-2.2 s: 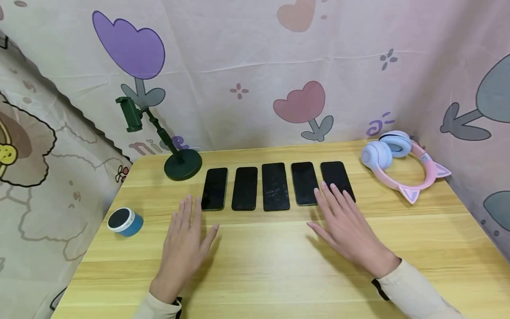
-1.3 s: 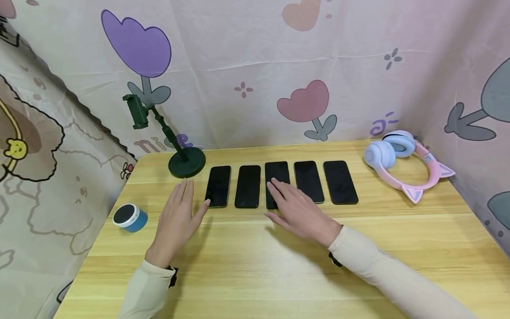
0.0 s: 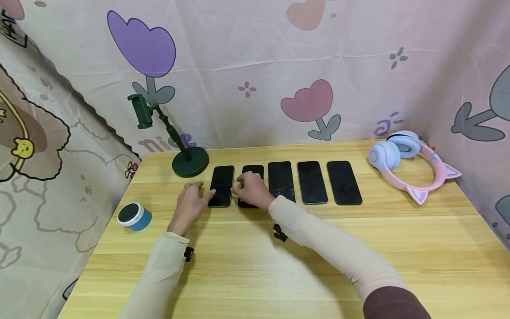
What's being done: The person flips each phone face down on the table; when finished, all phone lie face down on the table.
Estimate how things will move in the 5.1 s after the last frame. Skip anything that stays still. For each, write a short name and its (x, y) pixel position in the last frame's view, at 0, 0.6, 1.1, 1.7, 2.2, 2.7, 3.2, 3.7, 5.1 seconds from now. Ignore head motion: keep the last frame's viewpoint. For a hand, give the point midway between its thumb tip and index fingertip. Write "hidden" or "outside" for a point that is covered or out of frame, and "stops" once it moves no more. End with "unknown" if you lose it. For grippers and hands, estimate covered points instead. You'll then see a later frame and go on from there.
right hand: (227, 186) (225, 192) (221, 194) (219, 194) (217, 188) (213, 190) (210, 190) (209, 184) (209, 180)

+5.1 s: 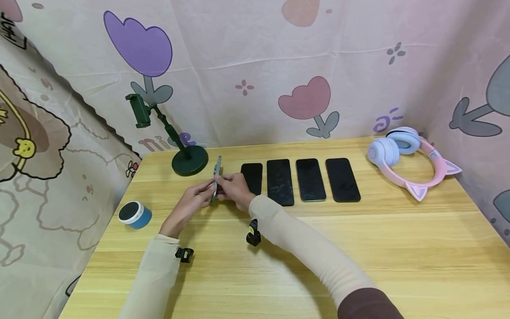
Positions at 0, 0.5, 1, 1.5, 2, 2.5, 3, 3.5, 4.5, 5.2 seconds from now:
left hand: (207, 182) (211, 185) (210, 189) (208, 190) (208, 186) (219, 183) (230, 184) (232, 192) (235, 190) (234, 188)
right hand: (207, 178) (213, 181) (217, 188) (224, 193) (232, 181) (248, 177) (254, 187) (252, 189) (249, 189) (247, 189)

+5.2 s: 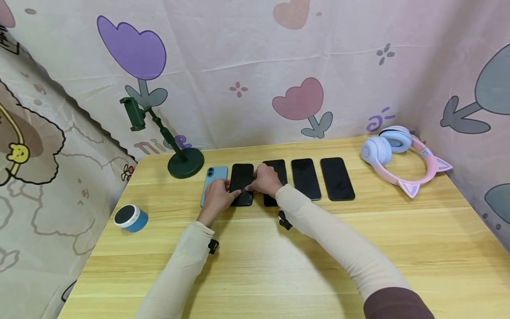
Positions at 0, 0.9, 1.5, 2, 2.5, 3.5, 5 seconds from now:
left hand: (230, 189) (226, 186) (224, 184) (222, 181) (220, 180) (226, 178) (240, 184)
right hand: (243, 189) (240, 183) (237, 182) (236, 182) (234, 181) (230, 177) (241, 174)

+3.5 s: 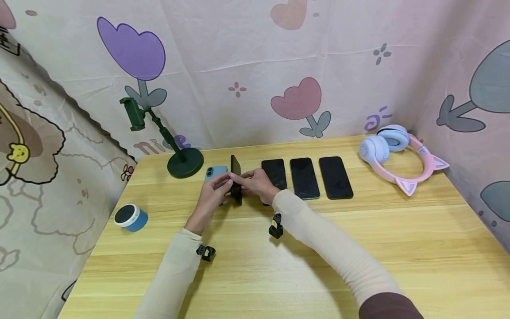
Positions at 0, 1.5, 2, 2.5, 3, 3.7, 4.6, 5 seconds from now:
left hand: (225, 177) (240, 183) (241, 187) (240, 192) (238, 191) (247, 183) (258, 193) (262, 194)
right hand: (229, 176) (240, 173) (242, 177) (241, 183) (245, 183) (263, 176) (281, 179) (277, 181)

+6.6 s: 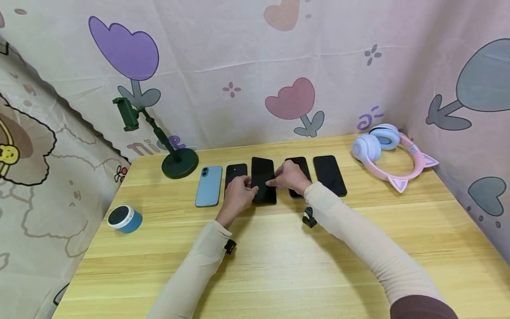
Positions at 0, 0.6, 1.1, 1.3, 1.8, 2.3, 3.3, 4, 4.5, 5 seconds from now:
left hand: (250, 183) (247, 182) (248, 179) (249, 178) (252, 177) (256, 177) (265, 182) (264, 189) (263, 190) (261, 187)
right hand: (264, 184) (261, 180) (258, 179) (257, 179) (255, 176) (256, 173) (259, 172) (265, 175) (267, 179) (272, 176)

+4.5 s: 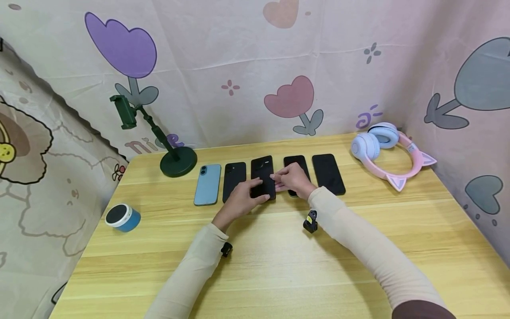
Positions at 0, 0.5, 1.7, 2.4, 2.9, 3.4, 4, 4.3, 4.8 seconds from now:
smartphone with pale green edges: (297, 175) (297, 175) (297, 175) (295, 176) (294, 176) (291, 175) (288, 175) stops
left hand: (262, 189) (260, 185) (280, 186) (285, 189) (284, 186) (280, 186) (279, 179) (277, 176) (279, 174)
right hand: (266, 178) (271, 175) (301, 173) (298, 176) (295, 179) (292, 174) (289, 173) (288, 172) (285, 171)

